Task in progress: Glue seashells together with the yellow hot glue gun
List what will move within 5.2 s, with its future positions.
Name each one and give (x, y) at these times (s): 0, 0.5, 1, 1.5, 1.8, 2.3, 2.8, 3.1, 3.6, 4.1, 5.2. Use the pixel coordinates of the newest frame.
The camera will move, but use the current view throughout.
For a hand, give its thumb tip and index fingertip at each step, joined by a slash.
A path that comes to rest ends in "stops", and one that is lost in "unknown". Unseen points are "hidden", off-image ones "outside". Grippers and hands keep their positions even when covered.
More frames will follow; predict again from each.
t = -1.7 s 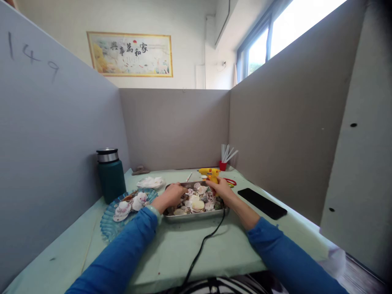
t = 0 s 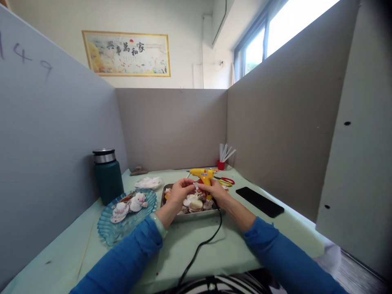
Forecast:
small seashell: (195, 185) (196, 185) (197, 186) (199, 186) (198, 186) (186, 182) (184, 182) stops
left hand: (197, 186)/(193, 183) (197, 188)/(193, 185) (197, 189)/(196, 188) (197, 189)/(198, 189) (197, 189)/(199, 189) (189, 183)/(188, 186) (187, 182)/(185, 185) (186, 181)/(184, 184) stops
right hand: (197, 185)/(198, 184) (198, 184)/(200, 180) (200, 183)/(202, 178) (200, 182)/(201, 179) (200, 182)/(202, 179) (201, 183)/(203, 185) (200, 189)/(201, 189) (200, 189)/(202, 190) stops

